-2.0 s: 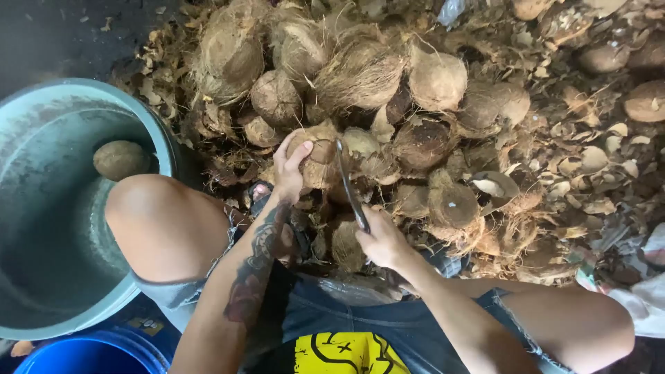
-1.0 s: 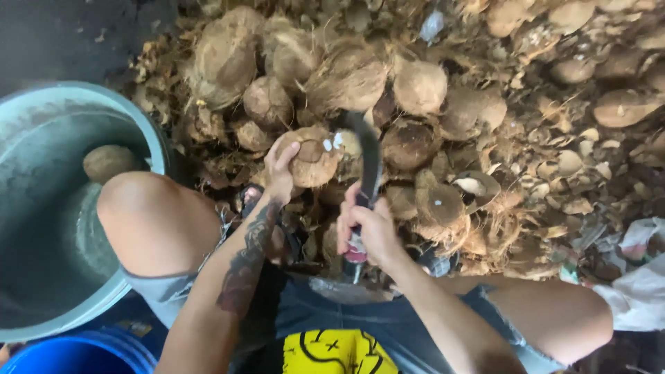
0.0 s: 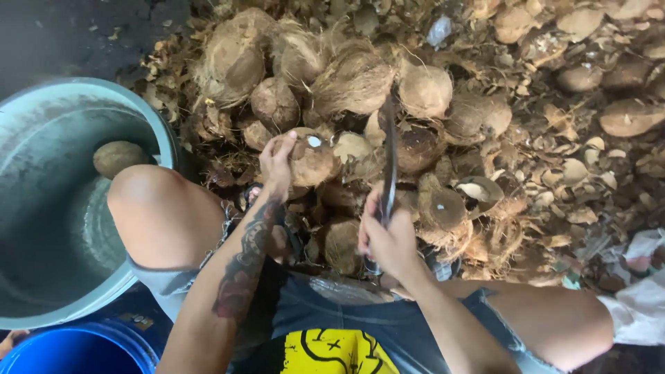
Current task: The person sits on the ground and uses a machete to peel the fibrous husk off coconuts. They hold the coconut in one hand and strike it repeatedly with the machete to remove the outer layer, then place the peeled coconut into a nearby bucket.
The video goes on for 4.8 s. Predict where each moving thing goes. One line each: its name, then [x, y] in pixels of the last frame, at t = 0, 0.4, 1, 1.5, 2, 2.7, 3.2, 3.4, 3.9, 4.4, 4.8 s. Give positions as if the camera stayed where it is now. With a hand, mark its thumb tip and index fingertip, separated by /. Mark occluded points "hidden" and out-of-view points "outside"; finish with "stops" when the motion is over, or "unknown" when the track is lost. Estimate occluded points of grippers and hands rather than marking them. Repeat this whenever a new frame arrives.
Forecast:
brown coconut: [306, 158] [303, 159] [293, 160] [306, 160] [307, 160] [301, 158] [301, 159] [301, 162] [322, 148] [334, 188] [334, 184]
curved machete: [390, 177] [353, 193] [353, 192] [355, 188] [358, 182] [348, 196] [371, 190] [399, 240] [395, 203] [519, 359] [388, 230]
left hand: [292, 134]/[289, 136] [295, 136]/[285, 135] [286, 139]/[279, 139] [294, 141]/[285, 138] [288, 140]/[285, 139] [284, 123]/[297, 140] [292, 132]/[286, 141] [290, 128]/[287, 139] [297, 110]/[317, 111] [325, 165]/[338, 164] [310, 148]/[338, 156]
right hand: [367, 221]/[367, 215] [348, 225]/[348, 233] [354, 224]/[351, 224] [344, 219]/[345, 223] [341, 223]/[344, 209] [347, 232]/[344, 232] [357, 241]/[356, 242] [351, 220]/[352, 224] [370, 256]/[371, 244] [390, 312]/[389, 323] [373, 272]/[371, 276]

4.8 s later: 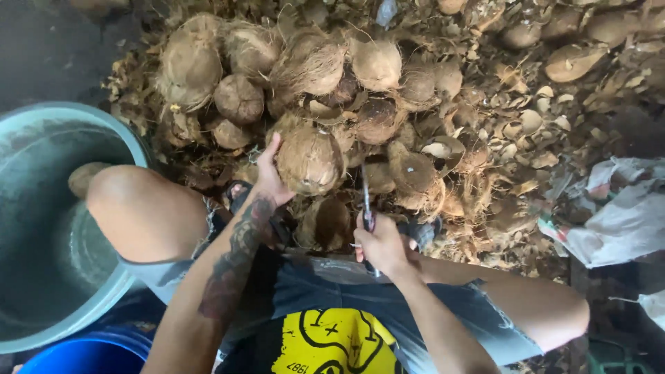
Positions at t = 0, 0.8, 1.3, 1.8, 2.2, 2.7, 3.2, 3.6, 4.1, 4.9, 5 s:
brown coconut: [309, 160] [301, 161] [313, 169] [300, 150] [306, 160] [307, 164] [305, 154] [306, 149] [301, 147] [306, 161] [302, 155]
curved machete: [366, 194] [484, 280] [418, 182] [385, 190] [372, 203] [355, 217] [469, 314] [396, 176] [375, 192] [456, 284] [339, 195]
left hand: [280, 127]/[309, 135] [281, 139]/[305, 140] [295, 145]/[314, 149] [272, 132]/[300, 132] [280, 134]/[306, 138] [291, 136]/[308, 146] [281, 130]/[300, 134] [284, 126]/[305, 128] [271, 123]/[301, 123] [290, 144]/[300, 144] [286, 131]/[300, 131]
right hand: [358, 236]/[357, 238] [433, 248]/[379, 249] [371, 228]/[370, 233] [361, 231]/[363, 230] [365, 237]/[365, 247] [345, 233]/[350, 214] [348, 241]/[350, 246] [368, 219]/[363, 227] [361, 232]/[360, 234] [370, 221]/[365, 223] [331, 244]/[336, 248]

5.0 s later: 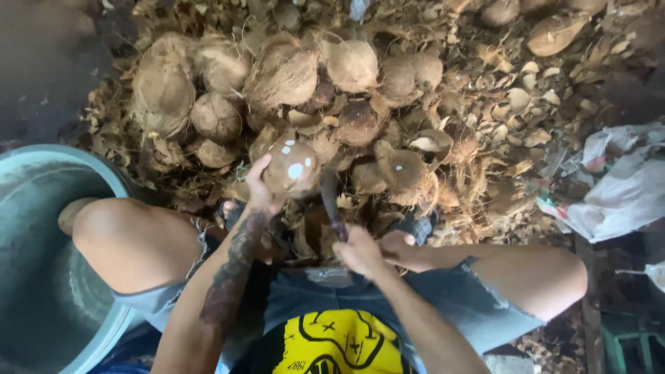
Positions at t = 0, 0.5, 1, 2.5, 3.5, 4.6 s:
brown coconut: [290, 169] [297, 170] [295, 176] [289, 161] [294, 177] [302, 176]
curved machete: [332, 205] [363, 241] [436, 296] [357, 202] [360, 228] [367, 176]
left hand: [270, 148]/[285, 145] [278, 157]/[292, 156] [278, 152]/[294, 157] [259, 141]/[286, 135] [268, 148]/[293, 149] [280, 155]/[298, 156]
right hand: [331, 256]/[336, 259] [366, 228]/[370, 236] [350, 237]/[352, 237] [356, 251]/[355, 253] [357, 259]/[360, 270] [324, 249]/[329, 246]

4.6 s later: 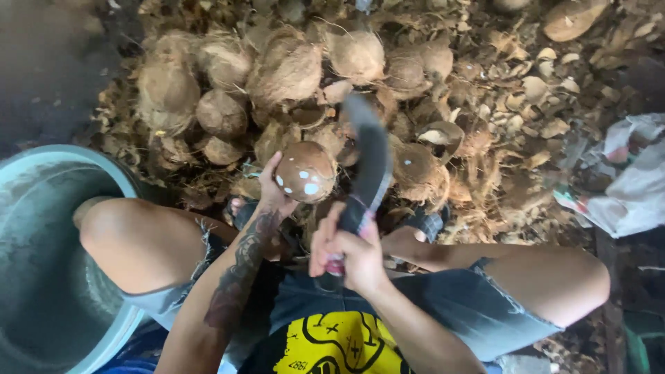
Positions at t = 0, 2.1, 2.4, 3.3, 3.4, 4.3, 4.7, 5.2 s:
curved machete: [369, 171] [338, 207] [354, 219] [340, 210] [354, 214] [484, 336] [380, 197] [361, 239]
right hand: [325, 247]/[331, 244] [354, 257]/[354, 255] [353, 274]/[358, 278] [352, 247]/[352, 243] [354, 250]/[357, 259] [373, 245]/[372, 250] [362, 242]/[359, 247] [350, 241]/[353, 250]

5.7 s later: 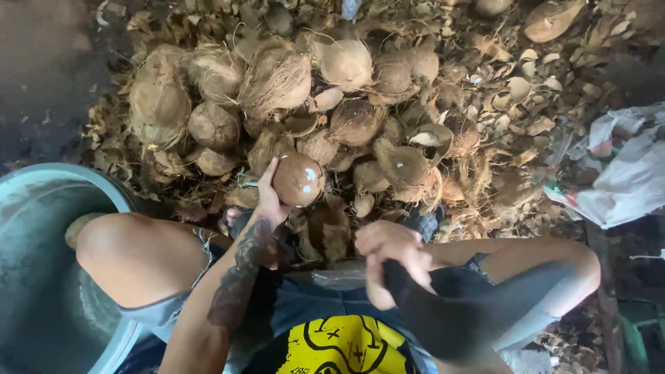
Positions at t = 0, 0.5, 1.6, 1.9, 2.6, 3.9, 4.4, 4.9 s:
curved machete: [462, 317] [471, 254] [422, 205] [342, 227] [340, 219] [352, 202] [352, 197] [401, 100]
left hand: [275, 155]/[294, 155] [268, 152]/[290, 152] [266, 157]/[290, 158] [261, 155]/[280, 151] [281, 158]/[298, 163] [265, 142]/[292, 147] [266, 147]/[310, 153] [278, 150]/[300, 154]
right hand: [362, 253]/[374, 259] [371, 249]/[376, 253] [361, 253]/[361, 266] [337, 260]/[337, 268] [346, 263]/[349, 269] [347, 238]/[349, 240] [350, 231]/[352, 232] [383, 132]/[400, 129]

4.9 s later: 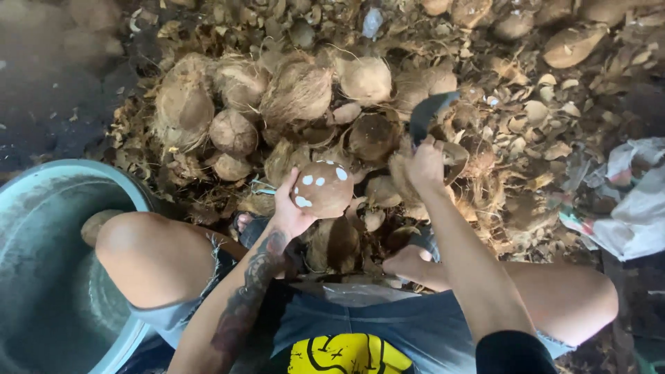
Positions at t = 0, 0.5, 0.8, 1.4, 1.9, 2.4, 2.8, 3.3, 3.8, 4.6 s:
brown coconut: [323, 189] [319, 182] [314, 165] [335, 181] [17, 182] [108, 293] [101, 296] [96, 268] stops
curved machete: [422, 121] [419, 130] [411, 150] stops
left hand: [298, 163]/[319, 168] [296, 161]/[314, 167] [303, 153]/[292, 143] [339, 194]/[314, 160] outside [114, 276]/[86, 280] [105, 292]/[83, 288] [58, 256]/[49, 248] unknown
right hand: [401, 150]/[419, 149] [396, 149]/[414, 147] [303, 145]/[313, 131] [354, 155]/[345, 135] [1, 133]/outside [145, 258]/[149, 252] [139, 256]/[149, 248] [95, 213]/[102, 221] [295, 113]/[289, 121] [343, 258]/[347, 221]

